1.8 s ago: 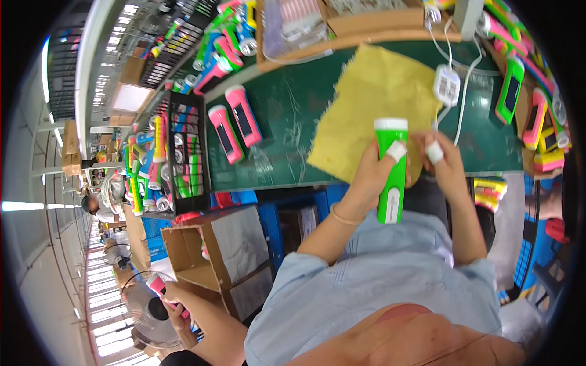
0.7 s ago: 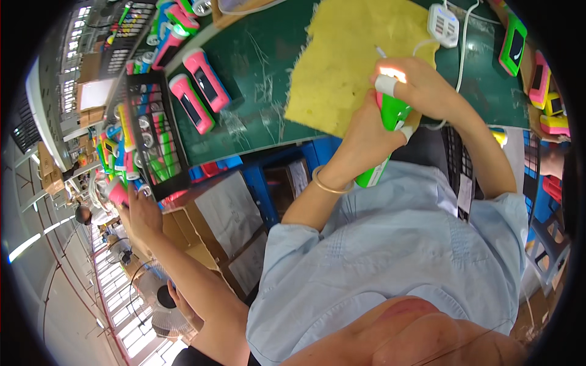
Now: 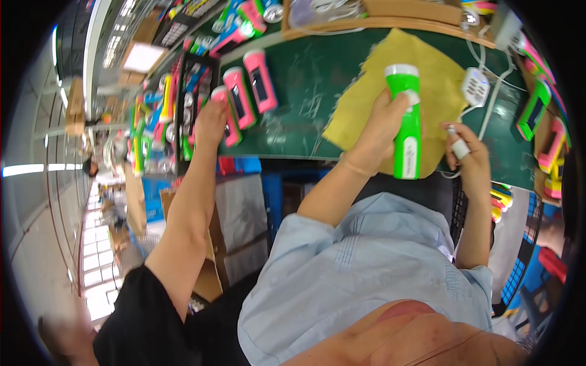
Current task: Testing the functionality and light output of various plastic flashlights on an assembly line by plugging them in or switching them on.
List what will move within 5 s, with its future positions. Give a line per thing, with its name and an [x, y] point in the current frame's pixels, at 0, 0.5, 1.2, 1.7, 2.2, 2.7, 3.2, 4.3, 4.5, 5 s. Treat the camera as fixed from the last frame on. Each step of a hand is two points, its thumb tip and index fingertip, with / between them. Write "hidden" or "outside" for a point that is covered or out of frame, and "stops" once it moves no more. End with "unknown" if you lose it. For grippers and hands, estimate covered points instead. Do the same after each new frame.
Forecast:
green flashlight with pink back: [406, 122] [392, 104] [391, 108] [383, 113] [392, 116] [400, 125] [405, 140] [409, 125] [420, 110] [368, 106]
white charging cable: [456, 124] [442, 117] [441, 117] [440, 129] [441, 127] [448, 129] [451, 129] [443, 116] [445, 127] [458, 148]
left hand: [408, 95]/[415, 95] [395, 68]/[399, 63] [361, 62]/[394, 72] [348, 74]/[393, 77] [369, 91]/[400, 84] [413, 111]/[408, 105] [418, 119]/[417, 118] [428, 134]/[413, 103] [436, 129]/[409, 103] [383, 93]/[356, 77]
right hand: [454, 137]/[443, 128] [441, 130]/[440, 124] [429, 159]/[426, 142] [408, 190]/[405, 169] [404, 143]/[409, 132] [441, 143]/[430, 152] [446, 144]/[437, 156] [440, 130]/[431, 128] [446, 124]/[437, 112] [468, 136]/[455, 111]

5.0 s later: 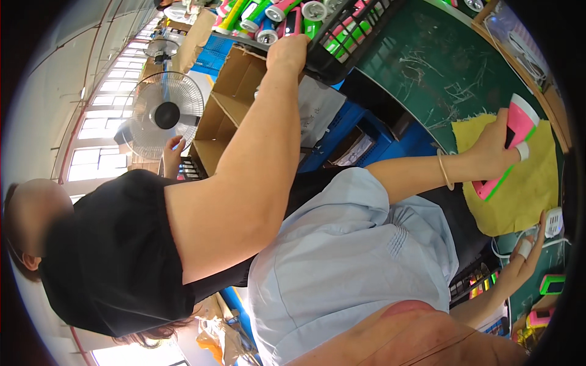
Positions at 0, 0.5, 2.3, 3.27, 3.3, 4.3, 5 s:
green flashlight with pink back: [505, 148] [518, 188] hidden hidden hidden hidden hidden
pink flashlight with green back: hidden hidden outside [516, 172] [517, 167] [525, 143] [528, 164]
white charging cable: [517, 242] [531, 223] [542, 290] [526, 227] [531, 231] [528, 235] [538, 238]
left hand: [524, 156]/[514, 121] [533, 142]/[539, 180] [468, 16]/outside [521, 163]/[521, 163] [523, 158]/[524, 159] [535, 154]/[531, 105] [530, 126]/[542, 154]
right hand: [529, 244]/[537, 220] [511, 210]/[506, 189] unknown

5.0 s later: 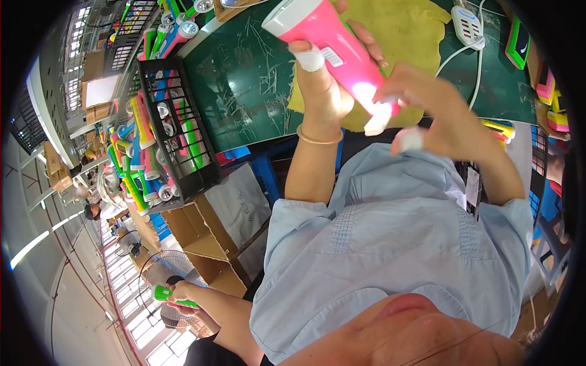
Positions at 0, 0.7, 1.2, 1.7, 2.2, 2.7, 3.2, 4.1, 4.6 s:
pink flashlight with green back: [337, 53] [336, 71] [360, 73] [364, 79] [368, 75] [384, 63] [362, 52] [372, 34] [384, 54]
white charging cable: [441, 67] [433, 76] [433, 69] [438, 56] [430, 56] [442, 64] [433, 58] [435, 50] [435, 67]
left hand: [286, 39]/[341, 16] [302, 49]/[335, 35] [376, 69]/[357, 40] [391, 86]/[360, 53] [392, 77]/[354, 49] [405, 83]/[365, 54] [383, 51]/[353, 38] [335, 25]/[352, 20] [340, 46]/[355, 23]
right hand: [393, 128]/[388, 106] [379, 99]/[379, 76] [417, 77]/[413, 89] [394, 82]/[391, 86] [389, 67]/[392, 67] [426, 60]/[418, 48] [419, 53]/[407, 38] [415, 60]/[411, 56] [430, 61]/[401, 79]

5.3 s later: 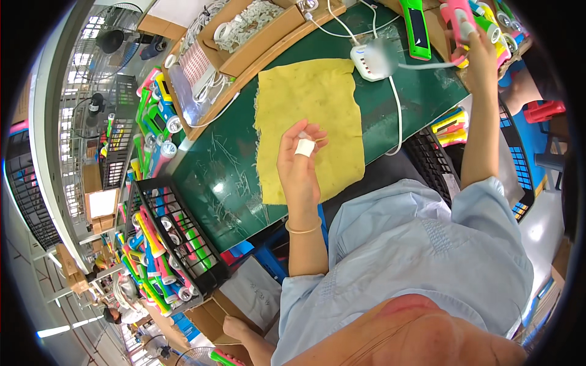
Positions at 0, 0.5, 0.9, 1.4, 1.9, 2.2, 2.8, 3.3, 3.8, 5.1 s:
blue flashlight with pink back: [162, 159] [162, 159] [151, 145] [293, 133] [305, 143] [315, 149] [284, 133] [298, 139] [274, 153] [306, 162]
white charging cable: [430, 66] [391, 84] [346, 108] [354, 112] [364, 123] [363, 122] [369, 109] [348, 107] [350, 133] [347, 120]
left hand: [308, 139]/[305, 120] [192, 141]/[177, 141] [162, 143]/[150, 144] [261, 128]/[277, 108] [286, 120]/[306, 112] [290, 124]/[313, 119] [293, 108]/[256, 102] [275, 122]/[291, 111] [233, 147]/[260, 121] [322, 157]/[292, 134]

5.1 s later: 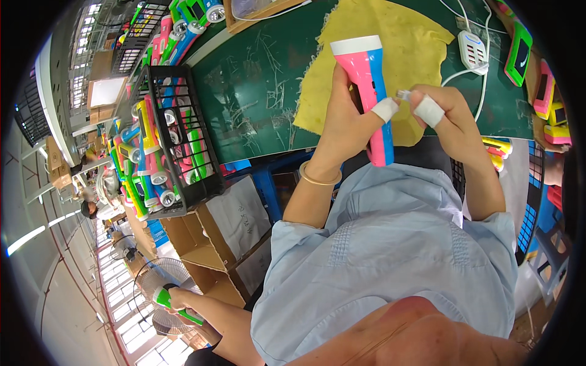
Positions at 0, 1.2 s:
blue flashlight with pink back: [370, 101] [337, 79]
white charging cable: [441, 85] [463, 100]
left hand: [392, 105]/[365, 65] [377, 90]/[340, 55]
right hand: [416, 99]/[412, 111] [452, 104]/[438, 87]

